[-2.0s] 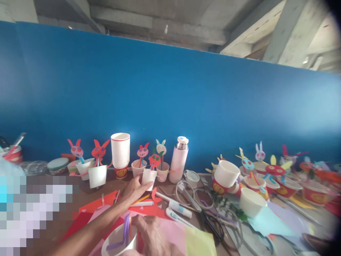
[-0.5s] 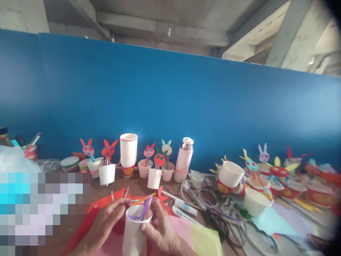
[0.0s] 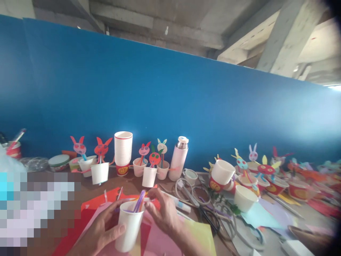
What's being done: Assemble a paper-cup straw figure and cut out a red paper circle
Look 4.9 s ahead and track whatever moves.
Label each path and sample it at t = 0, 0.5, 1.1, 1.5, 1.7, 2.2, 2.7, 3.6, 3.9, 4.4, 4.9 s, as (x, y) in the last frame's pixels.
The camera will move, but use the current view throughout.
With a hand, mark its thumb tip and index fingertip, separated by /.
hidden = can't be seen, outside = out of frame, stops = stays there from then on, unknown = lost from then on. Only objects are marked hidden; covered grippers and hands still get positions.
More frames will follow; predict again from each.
white paper cup with purple and orange straws: (129, 224) (128, 223) (119, 201) (111, 191) (112, 192) (117, 196) (120, 201) (124, 206) (128, 209) (129, 215) (127, 221)
left hand: (126, 221)/(131, 201) (124, 217)/(127, 201) (113, 196)/(117, 186) (106, 187)/(110, 178) (108, 188)/(111, 181) (113, 194)/(113, 187) (116, 197)/(116, 187) (121, 206)/(115, 188) (124, 211)/(120, 192) (125, 213)/(127, 196) (127, 199)/(128, 199)
right hand: (147, 205)/(148, 197) (167, 199)/(161, 190) (163, 199)/(160, 198) (140, 223)/(142, 203) (142, 232)/(140, 211) (146, 210)/(148, 205) (143, 216)/(143, 213) (142, 207)/(145, 190) (136, 214)/(142, 193) (134, 220)/(136, 198) (133, 228)/(134, 199)

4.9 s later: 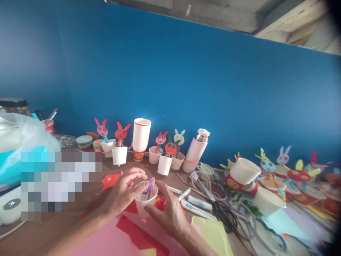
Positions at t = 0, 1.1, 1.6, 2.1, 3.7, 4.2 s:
white paper cup with purple and orange straws: (145, 201) (150, 196) (149, 199) (152, 195) (153, 197) (150, 199)
left hand: (148, 181)/(147, 181) (140, 179)/(143, 180) (142, 186)/(141, 191) (144, 190)/(143, 191) (147, 181)/(148, 178) (148, 181)/(151, 178)
right hand: (151, 208)/(152, 183) (154, 204)/(157, 182) (154, 205)/(157, 184) (151, 210)/(155, 184) (151, 209)/(150, 185) (147, 212)/(146, 190)

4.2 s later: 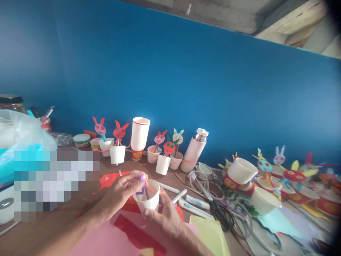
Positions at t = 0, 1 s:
white paper cup with purple and orange straws: (148, 198) (131, 193)
left hand: (146, 180)/(149, 177) (132, 166)/(137, 168)
right hand: (145, 212)/(144, 190) (170, 180)/(168, 182)

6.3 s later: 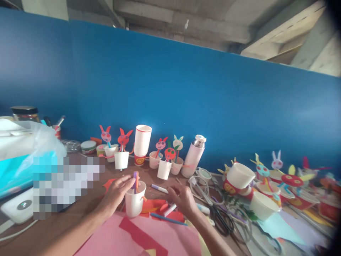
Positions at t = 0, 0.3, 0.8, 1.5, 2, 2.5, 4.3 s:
white paper cup with purple and orange straws: (135, 199) (132, 198) (136, 196) (135, 191) (135, 192) (132, 197) (144, 188)
right hand: (170, 188)/(170, 197) (183, 176)/(181, 180) (183, 179)/(182, 182) (178, 185)/(177, 187) (178, 185)/(176, 187) (171, 189)/(170, 195) (144, 192)/(153, 172)

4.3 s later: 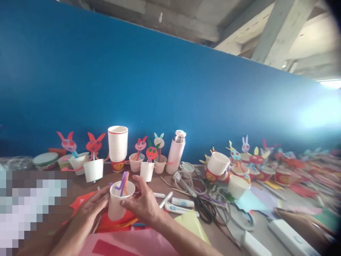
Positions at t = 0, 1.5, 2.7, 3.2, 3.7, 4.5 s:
white paper cup with purple and orange straws: (120, 201) (106, 185) (119, 183) stops
pink paper sheet: (133, 245) (151, 217) (169, 189) (164, 226) (147, 223) (129, 220)
red paper sheet with cut edges: (115, 220) (115, 220) (115, 220) (115, 220) (112, 225) outside
left hand: (110, 192)/(116, 185) (106, 189)/(99, 175) unknown
right hand: (122, 204)/(132, 178) (171, 187)/(169, 189) (181, 170)/(178, 175) (172, 190)/(168, 194) outside (148, 213)/(149, 210)

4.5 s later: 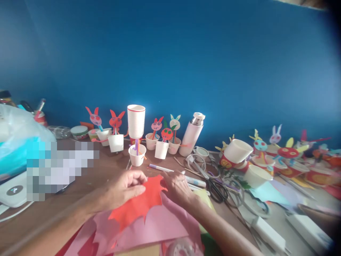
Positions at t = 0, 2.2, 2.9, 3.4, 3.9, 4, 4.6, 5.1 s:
red paper sheet with cut edges: (139, 203) (161, 203) (158, 205) (156, 206) (154, 210) (148, 218) stops
clear tape roll: (181, 249) hidden hidden (168, 206) (169, 208) (169, 207) (161, 208) (147, 213)
right hand: (161, 182)/(163, 180) (164, 216)/(162, 205) (164, 204)/(162, 199) (170, 214)/(165, 197) (171, 212)/(168, 196) (167, 224)/(169, 195) (160, 224)/(164, 191) (148, 229)/(149, 195)

